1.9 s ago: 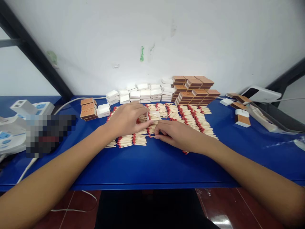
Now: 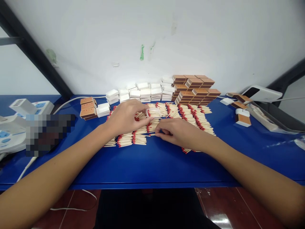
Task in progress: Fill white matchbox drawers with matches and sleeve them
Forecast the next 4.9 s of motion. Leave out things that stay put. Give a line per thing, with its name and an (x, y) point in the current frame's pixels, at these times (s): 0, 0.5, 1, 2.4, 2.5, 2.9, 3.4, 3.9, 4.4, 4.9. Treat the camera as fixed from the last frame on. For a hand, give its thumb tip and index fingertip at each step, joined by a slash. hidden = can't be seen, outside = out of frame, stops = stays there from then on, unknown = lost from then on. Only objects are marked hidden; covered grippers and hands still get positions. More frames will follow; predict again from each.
white matchbox drawer: (142, 114) (142, 116) (144, 118) (141, 115) (141, 115) (142, 115) (142, 116) (145, 117) (146, 119) (147, 119)
left hand: (152, 117)/(147, 115) (152, 120)/(146, 115) (153, 123)/(144, 119) (151, 116)/(147, 111) (150, 116)/(146, 112) (151, 117)/(146, 114) (151, 117)/(146, 113) (154, 122)/(149, 117) (158, 124)/(151, 119) (158, 124)/(151, 119)
right hand: (158, 133)/(159, 136) (158, 135)/(160, 137) (161, 128)/(163, 130) (157, 132)/(154, 133) (157, 132)/(154, 134) (157, 133)/(153, 134) (156, 133)/(158, 136) (163, 121)/(164, 122) (163, 119)/(164, 120) (163, 122)/(163, 124)

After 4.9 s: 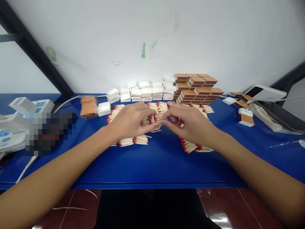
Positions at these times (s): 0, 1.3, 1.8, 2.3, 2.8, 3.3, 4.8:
white matchbox drawer: (149, 119) (144, 115) (147, 119) (146, 117) (144, 115) (145, 117) (150, 121)
left hand: (160, 123)/(153, 118) (153, 117)/(148, 113) (158, 124)/(150, 118) (158, 120)/(150, 115) (154, 116)/(147, 113) (154, 120)/(147, 116) (161, 127)/(155, 120)
right hand: (164, 122)/(165, 123) (161, 133)/(161, 137) (164, 121)/(166, 122) (165, 120)/(165, 122) (159, 132)/(160, 133) (163, 126)/(165, 128) (164, 120)/(168, 121)

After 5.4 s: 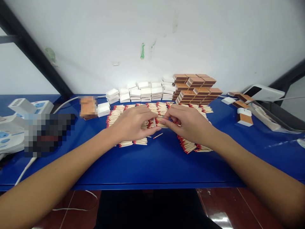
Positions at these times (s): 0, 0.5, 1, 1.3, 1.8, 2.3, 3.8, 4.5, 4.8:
white matchbox drawer: (151, 123) (150, 123) (143, 116) (143, 116) (145, 117) (149, 122) (143, 115) (145, 117) (149, 120)
left hand: (161, 129)/(156, 122) (161, 128)/(154, 122) (153, 118)/(147, 116) (153, 118)/(147, 116) (154, 120)/(148, 117) (159, 128)/(152, 122) (153, 117)/(148, 113) (155, 122)/(148, 117) (160, 127)/(152, 121)
right hand: (162, 121)/(168, 123) (162, 121)/(168, 125) (159, 136)/(156, 134) (158, 136)/(154, 134) (158, 135)/(162, 138) (162, 124)/(164, 124) (159, 132)/(158, 133) (162, 125)/(164, 127) (162, 121)/(164, 122)

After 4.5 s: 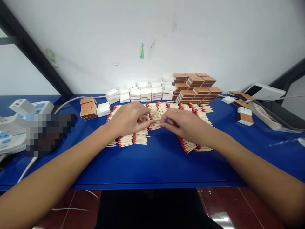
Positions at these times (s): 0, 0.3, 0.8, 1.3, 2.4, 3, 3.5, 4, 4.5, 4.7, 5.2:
white matchbox drawer: (145, 117) (149, 120) (142, 115) (143, 116) (149, 122) (143, 118) (143, 118) (142, 117) (139, 110) (139, 109) (140, 112)
brown matchbox sleeve: (186, 93) (186, 93) (186, 93) (186, 93) (186, 93) (186, 93) (186, 93) (186, 91) (171, 106) (164, 118) (165, 119)
left hand: (154, 121)/(148, 117) (160, 126)/(152, 121) (152, 117)/(147, 114) (152, 117)/(146, 116) (160, 127)/(153, 121) (153, 120)/(149, 115) (153, 121)/(149, 115) (152, 120)/(148, 115) (148, 112)/(143, 106) (147, 111)/(143, 106) (149, 115)/(146, 109)
right hand: (162, 125)/(164, 126) (162, 120)/(164, 121) (160, 129)/(158, 132) (160, 130)/(158, 132) (163, 118)/(165, 120) (180, 101)/(182, 105) (188, 94)/(189, 91) (187, 92)/(186, 92) (170, 110)/(169, 109) (164, 121)/(165, 117) (164, 124)/(168, 119)

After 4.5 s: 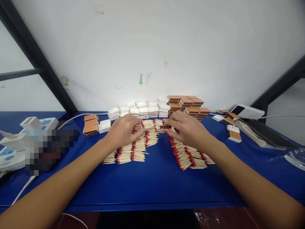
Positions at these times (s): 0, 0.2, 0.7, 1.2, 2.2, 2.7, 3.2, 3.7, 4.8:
white matchbox drawer: (138, 127) (139, 127) (139, 129) (141, 130) (149, 128) hidden hidden hidden hidden
brown matchbox sleeve: (166, 125) (161, 136) (161, 136) (163, 129) (161, 127) (153, 134) (153, 135) (154, 133) (150, 128)
left hand: (146, 129)/(142, 124) (146, 129)/(142, 124) (148, 132)/(144, 126) (151, 135)/(148, 129) (152, 134)/(149, 127) (156, 149)/(149, 134) (156, 149)/(150, 133) (155, 144)/(148, 133) (146, 133)/(145, 126)
right hand: (166, 128)/(165, 127) (161, 138)/(162, 135) (162, 141)/(165, 136) (163, 136)/(163, 128) (162, 132)/(160, 125) (156, 142)/(149, 126) (157, 142)/(149, 127) (157, 140)/(149, 122) (161, 135)/(152, 123)

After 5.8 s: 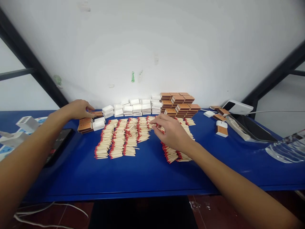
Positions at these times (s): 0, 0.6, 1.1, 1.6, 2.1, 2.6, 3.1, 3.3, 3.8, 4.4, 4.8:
white matchbox drawer: (99, 122) (99, 122) (99, 122) (133, 123) (133, 127) (134, 129) (140, 136) (140, 137) (140, 133) (135, 126) (136, 127)
pinch of red-tipped matches: hidden hidden hidden hidden (144, 143) (150, 137) (145, 136) (143, 138) hidden hidden hidden
right hand: (154, 125)/(150, 126) (154, 126)/(150, 127) (154, 125)/(150, 127) (149, 140)/(147, 139) (149, 140)/(150, 141) (151, 136)/(153, 137) (149, 135)/(150, 137) (147, 137)/(149, 140) (150, 133)/(149, 135) (150, 139)/(152, 138) (151, 138)/(153, 140)

